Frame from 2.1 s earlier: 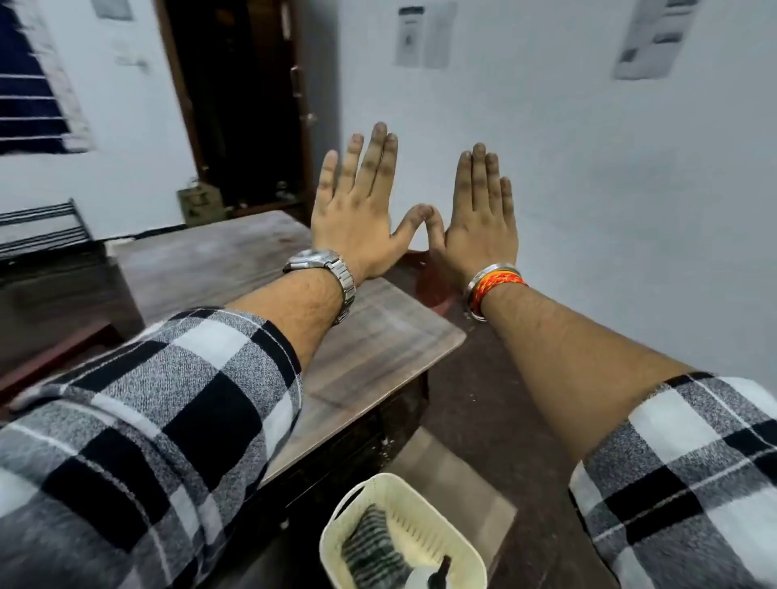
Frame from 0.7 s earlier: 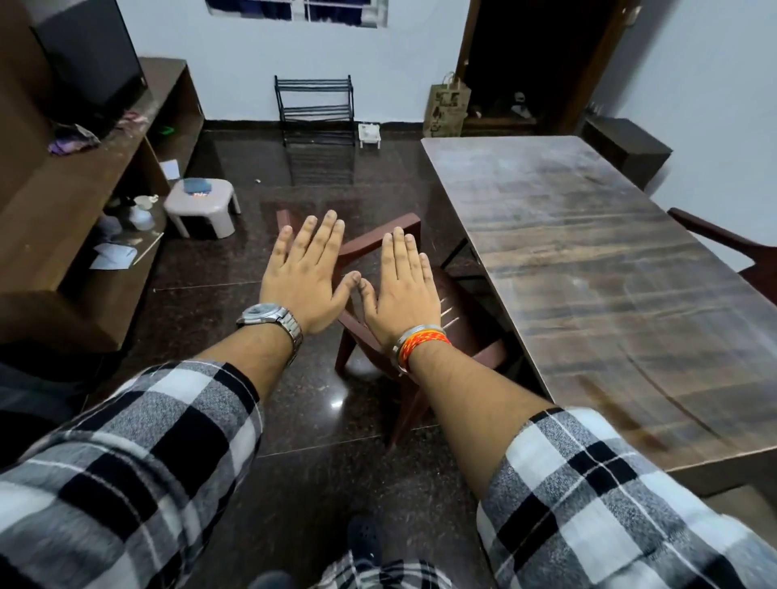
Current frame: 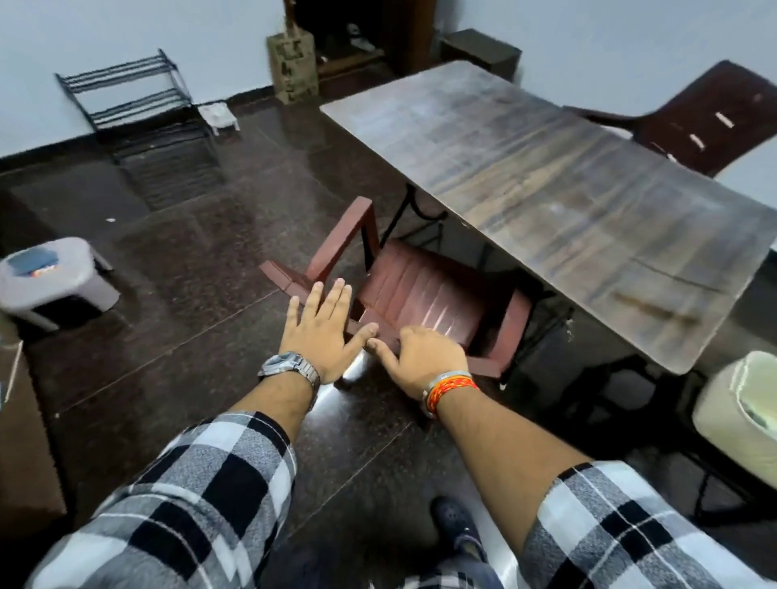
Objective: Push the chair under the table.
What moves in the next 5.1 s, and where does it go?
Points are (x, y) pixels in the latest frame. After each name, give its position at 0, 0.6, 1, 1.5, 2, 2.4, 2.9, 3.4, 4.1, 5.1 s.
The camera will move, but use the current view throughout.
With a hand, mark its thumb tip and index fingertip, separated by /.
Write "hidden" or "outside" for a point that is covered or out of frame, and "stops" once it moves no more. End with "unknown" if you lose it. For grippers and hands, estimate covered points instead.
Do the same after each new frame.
maroon plastic armchair: (407, 304) (394, 281) (400, 256) (401, 248) (399, 256) (403, 252) (462, 180) stops
left hand: (373, 324)/(345, 283) (328, 272)/(321, 239) (336, 228)/(338, 209) (347, 224)/(345, 193) (341, 222)/(355, 199) (332, 216)/(357, 200) (301, 126)/(310, 100) (328, 27)/(332, 1) outside outside
right hand: (373, 340)/(405, 334) (322, 289)/(363, 311) (331, 249)/(368, 273) (333, 229)/(368, 257) (332, 224)/(371, 250) (335, 223)/(383, 243) (318, 136)/(356, 121) (342, 43)/(371, 28) outside outside

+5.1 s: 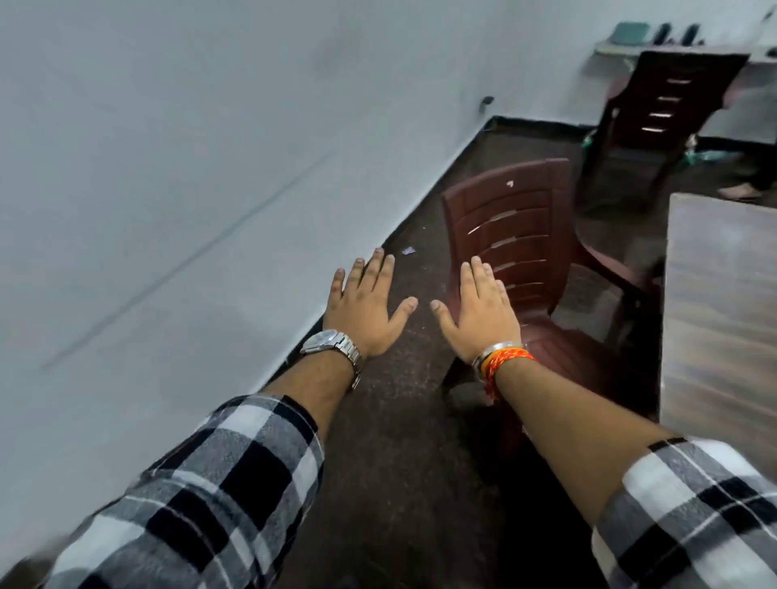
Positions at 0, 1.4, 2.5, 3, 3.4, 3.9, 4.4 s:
maroon plastic armchair: (540, 291) (518, 285) (539, 362) (560, 389) (584, 409) (588, 424) (536, 423)
left hand: (408, 295)/(386, 251) (500, 181)/(508, 187) (440, 231)/(469, 236) (455, 243)/(479, 239) (471, 253)/(492, 244) (477, 238)/(498, 242) (557, 179)/(575, 196)
right hand: (437, 299)/(469, 261) (477, 183)/(484, 190) (439, 255)/(454, 264) (462, 253)/(467, 269) (479, 261)/(481, 275) (473, 248)/(477, 271) (552, 198)/(563, 222)

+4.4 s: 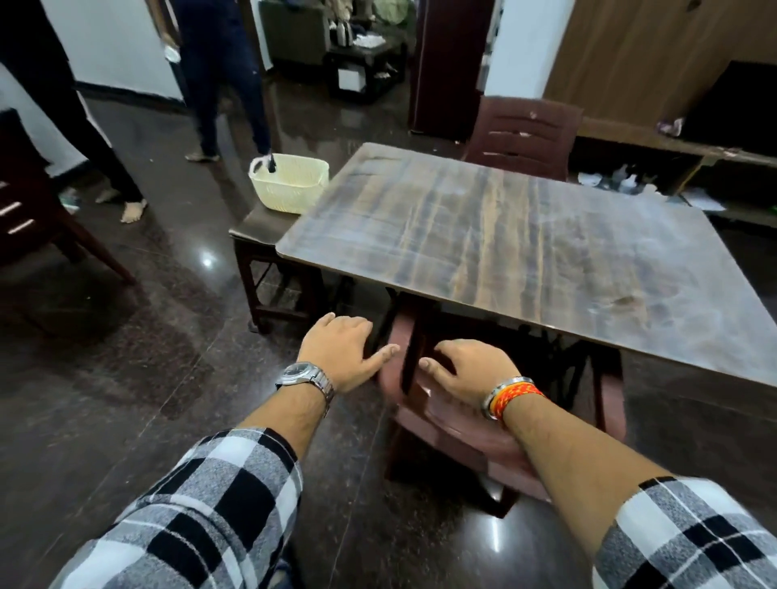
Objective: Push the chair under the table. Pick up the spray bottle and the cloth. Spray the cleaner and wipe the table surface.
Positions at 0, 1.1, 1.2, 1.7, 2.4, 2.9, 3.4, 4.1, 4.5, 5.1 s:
white spray bottle with black nozzle: (270, 171) (270, 171) (270, 171) (270, 171) (264, 147) (299, 135) (326, 167) (355, 159) (360, 166) (371, 164)
blue-green striped cloth: hidden (281, 162) (281, 162) (286, 174) (289, 175) (364, 136) (399, 177) (410, 174) (411, 167) (429, 170)
left hand: (400, 346)/(366, 333) (243, 157)/(235, 147) (249, 156)/(242, 146) (265, 172)/(260, 157) (276, 141)/(273, 144) (325, 118)/(318, 122) (349, 147)/(347, 150) (372, 139)/(367, 140) (377, 144)/(377, 147) (388, 147)/(385, 150)
right hand: (421, 360)/(440, 357) (260, 165)/(276, 157) (262, 161)/(277, 155) (283, 173)/(291, 176) (292, 172)/(296, 175) (362, 136)/(364, 135) (401, 178)/(400, 174) (412, 173)/(412, 171) (413, 169)/(413, 165) (432, 170)/(432, 168)

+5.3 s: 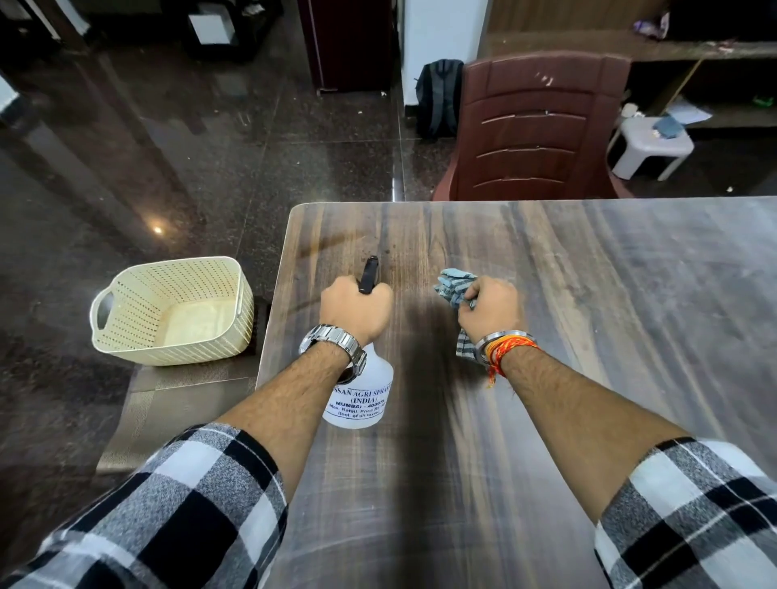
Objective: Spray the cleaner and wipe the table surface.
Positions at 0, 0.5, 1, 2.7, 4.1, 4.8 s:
white spray bottle with black nozzle: (361, 374) (367, 383) (355, 354) (316, 326) (250, 449) outside
blue-green striped cloth: (458, 298) (467, 294) (473, 268) (412, 232) (381, 317) (287, 405)
left hand: (373, 290)/(374, 306) (397, 301)/(393, 315) (374, 276)/(375, 283) (317, 257)/(320, 266) (270, 350)/(267, 362) (233, 441)/(236, 459)
right hand: (469, 302)/(469, 299) (477, 295)/(476, 293) (463, 274)/(489, 262) (383, 257)/(394, 237) (368, 336)/(377, 301) (246, 445)/(246, 396)

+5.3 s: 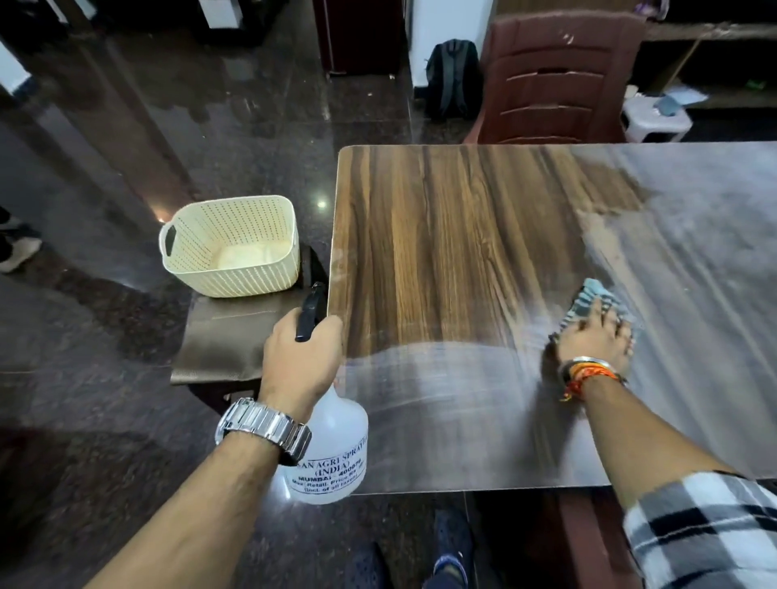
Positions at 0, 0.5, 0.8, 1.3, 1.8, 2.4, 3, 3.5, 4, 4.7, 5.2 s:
white spray bottle with black nozzle: (327, 431) (292, 464) (338, 482) (324, 567) (366, 558) (323, 420) (346, 305) (499, 266) (564, 224) (594, 220) (577, 227)
blue-green striped cloth: (595, 311) (363, 369) (577, 367) (368, 427) (589, 414) (361, 339) (451, 240) (572, 257) (630, 220) (648, 204) (663, 214)
left hand: (328, 328)/(320, 340) (300, 350)/(291, 365) (342, 363)/(336, 377) (330, 418)/(325, 441) (358, 422)/(354, 439) (318, 316)/(313, 331) (361, 232)/(358, 238) (530, 205)/(525, 210) (592, 165)/(590, 177) (657, 167)/(638, 187) unknown
right hand: (578, 326)/(601, 305) (335, 396)/(332, 358) (561, 386)/(577, 355) (323, 469)/(324, 448) (570, 436)/(586, 402) (330, 369)/(327, 345) (432, 244)/(442, 223) (553, 260)/(569, 240) (610, 220)/(627, 202) (614, 202)/(632, 183) unknown

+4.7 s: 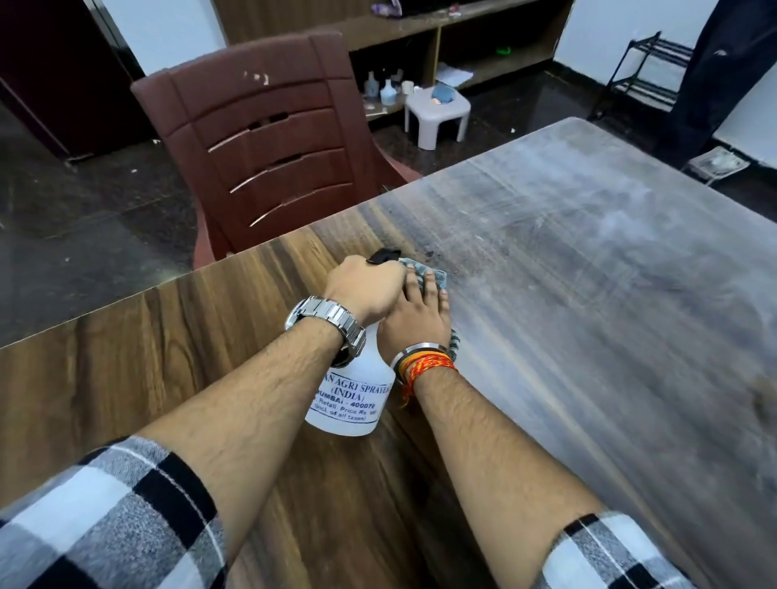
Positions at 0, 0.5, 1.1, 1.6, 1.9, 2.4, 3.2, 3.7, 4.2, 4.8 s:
white spray bottle with black nozzle: (354, 376) (322, 423) (270, 499) outside outside outside outside outside outside outside
blue-green striped cloth: (427, 291) (450, 303) (478, 318) (369, 452) (456, 516) outside outside outside (774, 499) outside

